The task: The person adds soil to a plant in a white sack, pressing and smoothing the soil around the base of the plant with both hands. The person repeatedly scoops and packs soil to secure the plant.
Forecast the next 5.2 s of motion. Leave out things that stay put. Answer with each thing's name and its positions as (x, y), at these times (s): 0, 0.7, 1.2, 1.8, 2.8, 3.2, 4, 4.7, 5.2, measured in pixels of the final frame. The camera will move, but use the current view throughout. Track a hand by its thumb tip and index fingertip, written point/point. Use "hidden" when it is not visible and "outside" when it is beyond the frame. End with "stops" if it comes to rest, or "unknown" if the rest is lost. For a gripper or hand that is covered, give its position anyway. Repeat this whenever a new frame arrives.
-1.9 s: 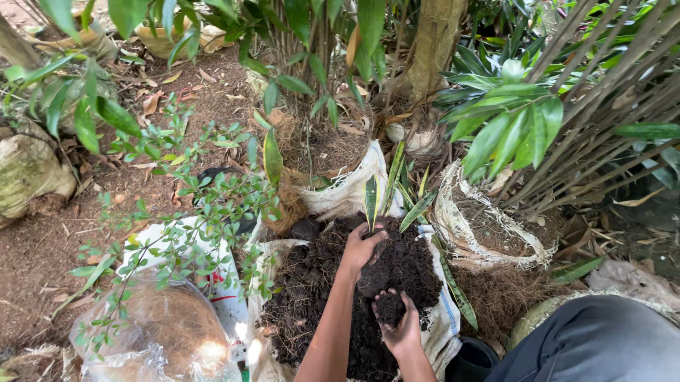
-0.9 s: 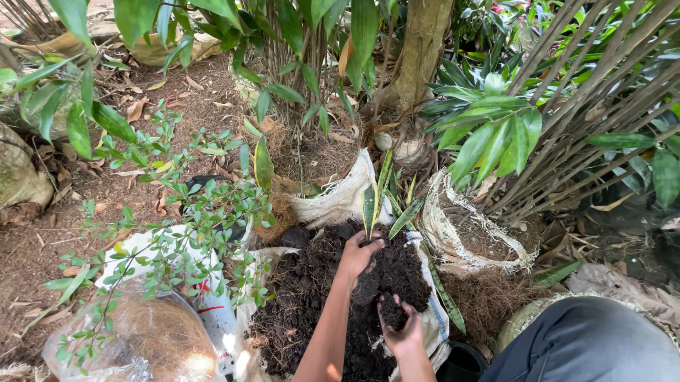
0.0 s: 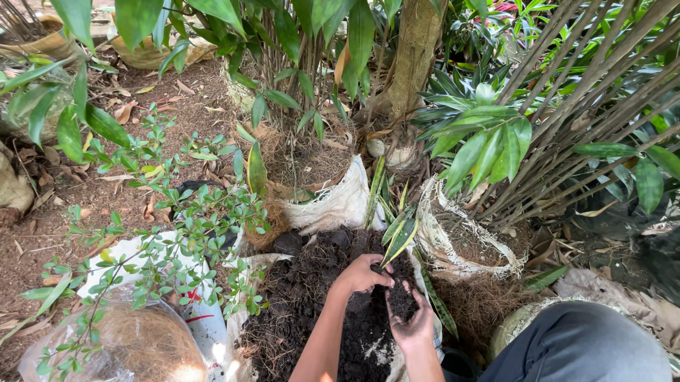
snake plant cutting with soil ball: (395, 248) (355, 226) (368, 234) (397, 247) stops
handful of dark soil: (402, 302) (403, 302) (413, 298) (435, 293) (431, 294) (431, 294) hidden hidden hidden
left hand: (391, 284)/(388, 274) (370, 249)/(364, 248) (367, 239)/(381, 248) (399, 259)/(411, 268) (410, 265)/(419, 273) (411, 265)/(425, 273) (406, 264)/(424, 271) (403, 264)/(410, 264) (404, 260)/(415, 270)
right hand: (416, 293)/(406, 286) (417, 296)/(408, 289) (429, 292)/(416, 278) (461, 289)/(454, 281) (466, 286)/(447, 279) (464, 285)/(442, 278) (459, 289)/(430, 264) (431, 301)/(430, 260) (448, 279)/(441, 270)

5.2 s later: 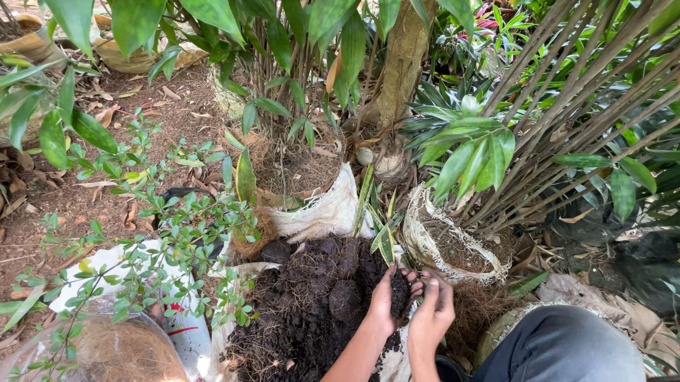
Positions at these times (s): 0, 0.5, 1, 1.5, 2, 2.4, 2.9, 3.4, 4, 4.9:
snake plant cutting with soil ball: (389, 255) (404, 253) (409, 246) (413, 246) (407, 241) (395, 244) (396, 245) (396, 240) (395, 237) (363, 260)
left hand: (392, 265)/(404, 275) (409, 269)/(423, 282) (406, 268)/(414, 257) (409, 270)/(406, 245) (406, 255)/(406, 251) (401, 272)/(406, 267) (406, 277)/(406, 273) (407, 261)/(405, 258) (421, 274)/(419, 262) (405, 318)/(413, 297)
right hand: (435, 283)/(428, 275) (440, 282)/(430, 274) (433, 277)/(419, 268) (430, 285)/(421, 276) (418, 280)/(411, 271) (412, 279)/(403, 274) (411, 283)/(403, 279) (411, 283)/(401, 276) (387, 315)/(411, 282) (392, 299)/(365, 291)

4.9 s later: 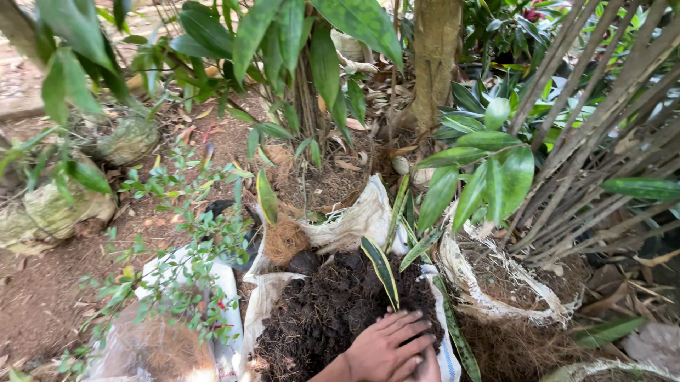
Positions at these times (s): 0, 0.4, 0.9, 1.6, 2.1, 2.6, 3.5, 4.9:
snake plant cutting with soil ball: (388, 284) (376, 290) (376, 292) (379, 283) (398, 278) (407, 282) (401, 282) (408, 297)
left hand: (418, 361)/(431, 337) (408, 354)/(419, 340) (403, 350)/(417, 346) (405, 348)/(408, 322) (409, 346)/(411, 319) (411, 350)/(416, 325) (403, 343)/(408, 326) (384, 297)/(378, 272)
right hand: (424, 330)/(396, 316) (410, 319)/(378, 314) (408, 319)/(380, 315) (413, 323)/(397, 315) (419, 331)/(405, 322) (422, 327)/(405, 325) (412, 328)/(396, 323) (402, 317)/(405, 331)

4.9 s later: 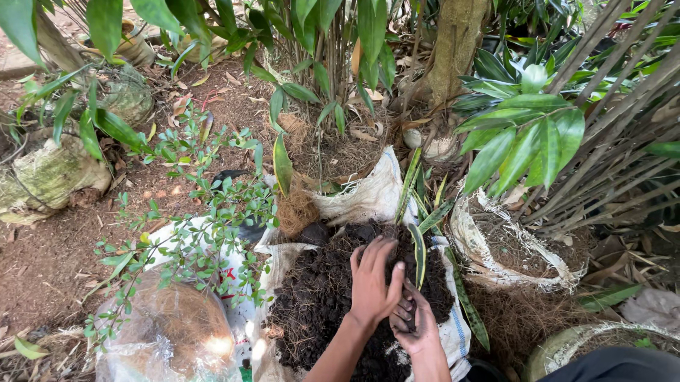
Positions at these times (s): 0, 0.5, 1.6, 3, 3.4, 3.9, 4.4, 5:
snake plant cutting with soil ball: (420, 265) (425, 250) (388, 268) (431, 252) (420, 250) (437, 256) (419, 255) (388, 233)
left hand: (400, 265)/(392, 241) (405, 263)/(407, 270) (408, 289)/(416, 300) (427, 302)/(432, 267) (418, 297)/(419, 265) (409, 267)/(398, 255) (427, 276)/(439, 283) (402, 245)/(407, 263)
right hand: (410, 286)/(413, 299) (417, 281)/(402, 273) (431, 286)/(445, 277) (433, 293)/(424, 277) (427, 294)/(414, 284) (433, 292)/(416, 284) (434, 282)/(456, 272) (447, 285)/(452, 271)

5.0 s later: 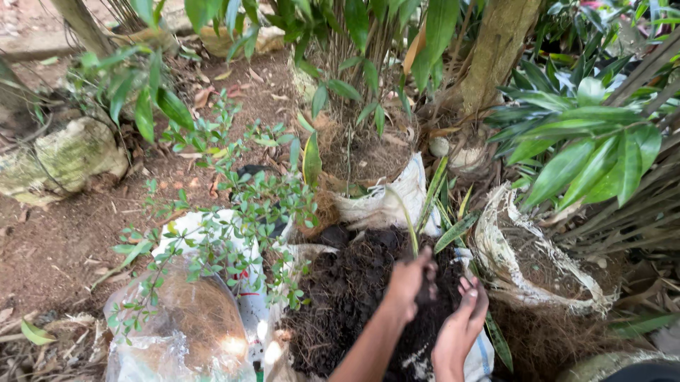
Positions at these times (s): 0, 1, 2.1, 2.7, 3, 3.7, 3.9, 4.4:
snake plant cutting with soil ball: (412, 236) (354, 186) (387, 210) (406, 235) (407, 239) (435, 255) (428, 259) (422, 261)
small clump of dark soil: hidden (369, 381) (404, 349) (419, 321) (427, 320) hidden hidden hidden
left hand: (427, 249)/(431, 268) (366, 206)/(368, 226) (394, 226)/(401, 245) (413, 256)/(427, 267) (415, 261)/(427, 271) (438, 277)/(451, 291) (434, 280)/(447, 288) (431, 280)/(432, 288)
right hand: (472, 292)/(475, 278) (355, 381)/(380, 346) (413, 333)/(403, 332) (430, 308)/(429, 297) (449, 312)/(432, 304) (451, 296)/(444, 288) (442, 295)/(441, 282) (438, 290)/(444, 272)

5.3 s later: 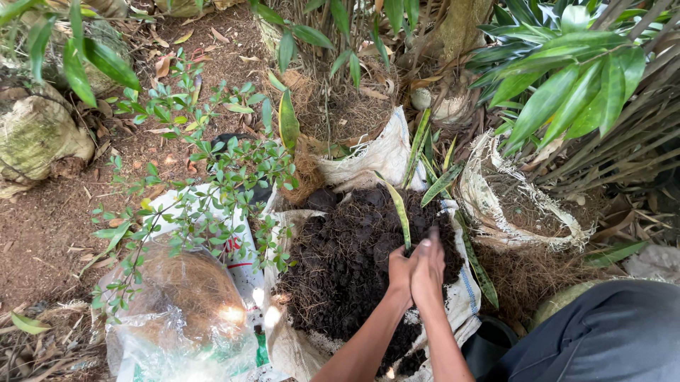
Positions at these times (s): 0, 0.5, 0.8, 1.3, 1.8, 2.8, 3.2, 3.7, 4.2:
snake plant cutting with soil ball: (404, 224) (447, 211) (452, 223) (441, 215) (426, 216) (465, 211) (423, 219) (418, 224) (440, 206)
left hand: (423, 245)/(418, 249) (439, 240)/(429, 238) (447, 241)/(423, 224) (437, 270)/(433, 259) (425, 272)/(422, 263) (448, 234)/(418, 215) (446, 245)/(444, 259) (440, 243)/(447, 258) (447, 234)/(443, 238)
right hand: (430, 240)/(436, 228) (455, 249)/(436, 240) (451, 251)/(431, 237) (438, 256)/(425, 247) (428, 258)/(417, 255) (453, 244)/(430, 238) (464, 247)/(484, 242) (459, 250)/(460, 246) (459, 248)/(449, 238)

